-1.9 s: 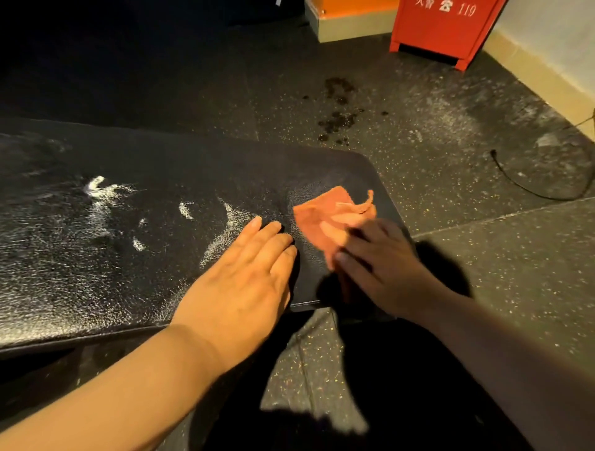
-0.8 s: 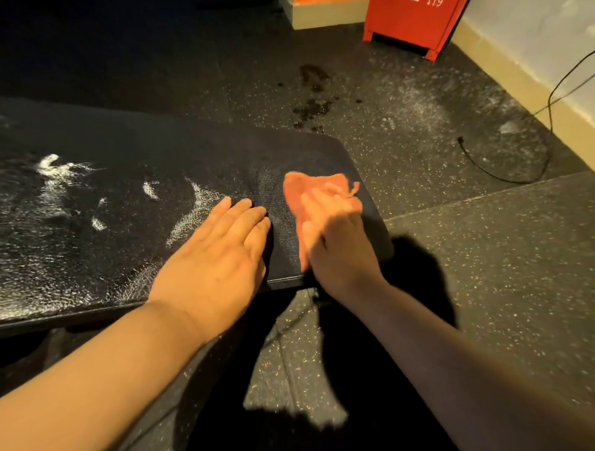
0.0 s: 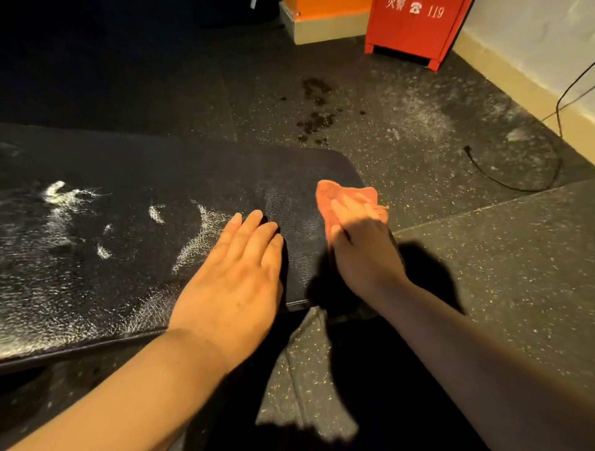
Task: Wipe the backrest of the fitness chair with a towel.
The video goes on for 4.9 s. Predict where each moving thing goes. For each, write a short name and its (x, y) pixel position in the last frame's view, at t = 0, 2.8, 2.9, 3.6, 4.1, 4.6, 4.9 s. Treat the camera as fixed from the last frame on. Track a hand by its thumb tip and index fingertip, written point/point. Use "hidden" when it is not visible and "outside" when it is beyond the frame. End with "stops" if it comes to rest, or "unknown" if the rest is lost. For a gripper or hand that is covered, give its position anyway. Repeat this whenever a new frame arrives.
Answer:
orange towel: (346, 205) hidden hidden (211, 231) (141, 268) (116, 272) (146, 225)

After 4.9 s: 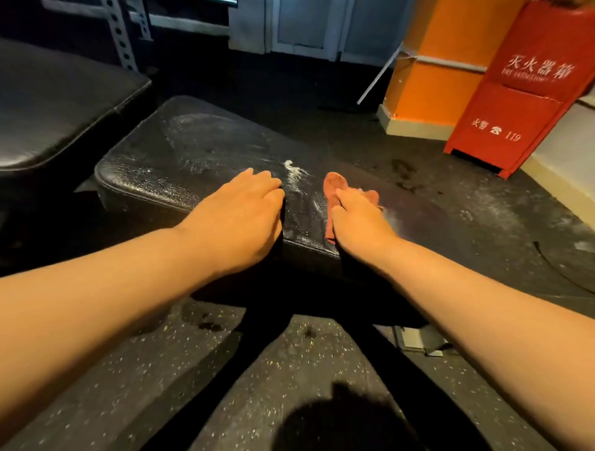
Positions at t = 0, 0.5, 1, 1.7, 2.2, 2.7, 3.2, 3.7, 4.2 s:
orange towel: (341, 198) (283, 181) (268, 195) (300, 177) (267, 179) (266, 188) (299, 180) (327, 179) (337, 180)
left hand: (278, 210)/(270, 212) (268, 206)/(261, 198) (254, 187)/(252, 192) (251, 187)/(245, 189) (240, 172)/(252, 172) (244, 169)/(261, 174) (234, 175)/(232, 188) (238, 178)/(231, 189) (247, 184)/(240, 191)
right hand: (341, 209)/(327, 209) (283, 195)/(264, 193) (267, 203)/(254, 178) (289, 184)/(280, 190) (257, 198)/(258, 168) (268, 202)/(259, 171) (309, 194)/(293, 173) (329, 192)/(321, 182) (324, 191)/(318, 204)

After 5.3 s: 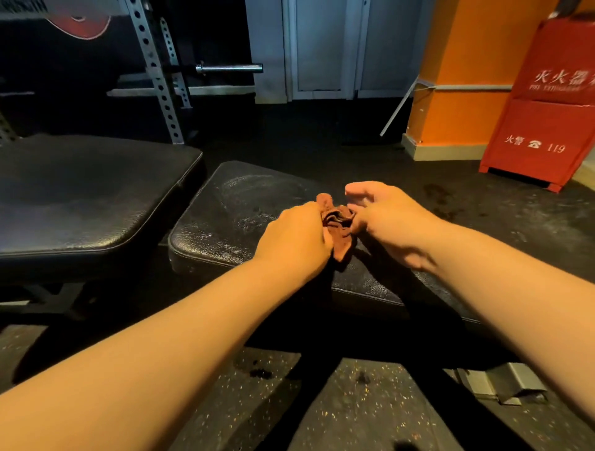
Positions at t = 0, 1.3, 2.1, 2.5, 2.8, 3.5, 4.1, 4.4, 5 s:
orange towel: (337, 223) (341, 240) (338, 239) (350, 213) (331, 230) (373, 255) (404, 244) (435, 257) (425, 265)
left hand: (323, 224)/(319, 221) (326, 204)/(296, 183) (307, 258)/(297, 251) (300, 173)/(299, 183) (281, 217)/(294, 202) (294, 234)/(305, 228) (316, 243)/(322, 243) (331, 249)/(330, 247) (344, 255)/(346, 257)
right hand: (356, 230)/(341, 190) (353, 192)/(360, 196) (379, 278)/(373, 268) (378, 194)/(385, 200) (299, 228)/(309, 210) (375, 269)/(347, 255) (392, 250)/(367, 239) (432, 256)/(403, 254) (427, 282)/(398, 263)

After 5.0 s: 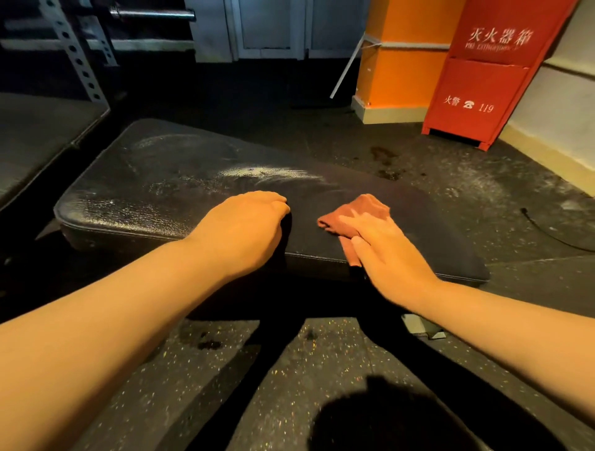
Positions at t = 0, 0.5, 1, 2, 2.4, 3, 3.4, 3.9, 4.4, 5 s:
orange towel: (356, 219) (354, 236) (370, 245) (445, 237) (433, 241) (427, 235) (458, 242) (428, 237) (440, 227) (425, 199)
left hand: (273, 215)/(278, 218) (283, 221)/(288, 221) (284, 221)/(293, 217) (286, 219)/(297, 209) (297, 229)/(293, 221) (361, 247)/(347, 236) (395, 253)/(384, 223) (411, 254)/(400, 224) (409, 252)/(394, 235) (391, 225)/(386, 196)
right hand: (358, 236)/(331, 220) (360, 260)/(336, 241) (381, 274)/(363, 245) (448, 251)/(425, 230) (438, 255)/(411, 239) (420, 245)/(400, 230) (452, 250)/(429, 230) (434, 254)/(413, 233) (450, 240)/(431, 220) (421, 211)/(402, 190)

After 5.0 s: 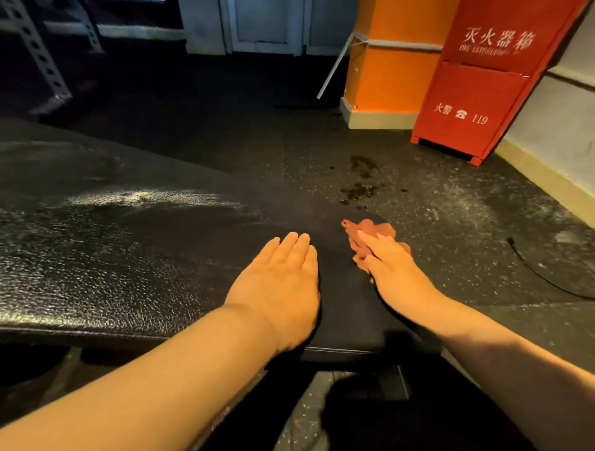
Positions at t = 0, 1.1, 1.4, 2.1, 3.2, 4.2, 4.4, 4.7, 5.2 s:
orange towel: (370, 238) (373, 227) (338, 228) (288, 201) (305, 203) (185, 204) (239, 201) (196, 209) (238, 197)
left hand: (312, 277)/(314, 235) (314, 269)/(320, 230) (313, 266)/(319, 227) (242, 236)/(248, 228) (188, 247)/(208, 232) (139, 262)/(166, 245) (112, 257)/(145, 237) (59, 261)/(131, 245) (83, 252)/(122, 242)
right hand: (366, 253)/(341, 226) (368, 236)/(364, 212) (350, 244)/(326, 218) (284, 213)/(264, 193) (295, 214)/(287, 194) (195, 220)/(163, 190) (232, 208)/(219, 192) (210, 223)/(181, 195) (225, 209)/(224, 184)

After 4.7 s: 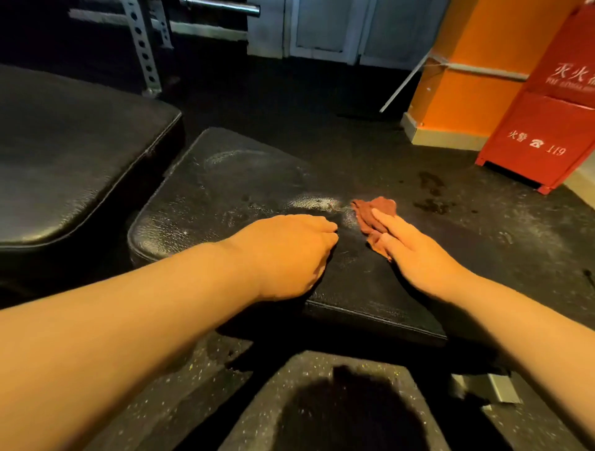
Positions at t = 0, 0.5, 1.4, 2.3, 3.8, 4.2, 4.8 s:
orange towel: (375, 219) (391, 210) (287, 185) (245, 206) (278, 154) (265, 145) (212, 131)
left hand: (331, 253)/(331, 243) (318, 246)/(323, 240) (222, 247)/(239, 229) (200, 254)/(223, 228) (183, 232)/(199, 203) (185, 235)/(200, 202) (182, 236)/(197, 206)
right hand: (384, 232)/(364, 206) (382, 220)/(373, 198) (286, 206)/(261, 179) (248, 231)/(231, 196) (266, 160)/(257, 142) (259, 148)/(249, 132) (210, 143)/(197, 128)

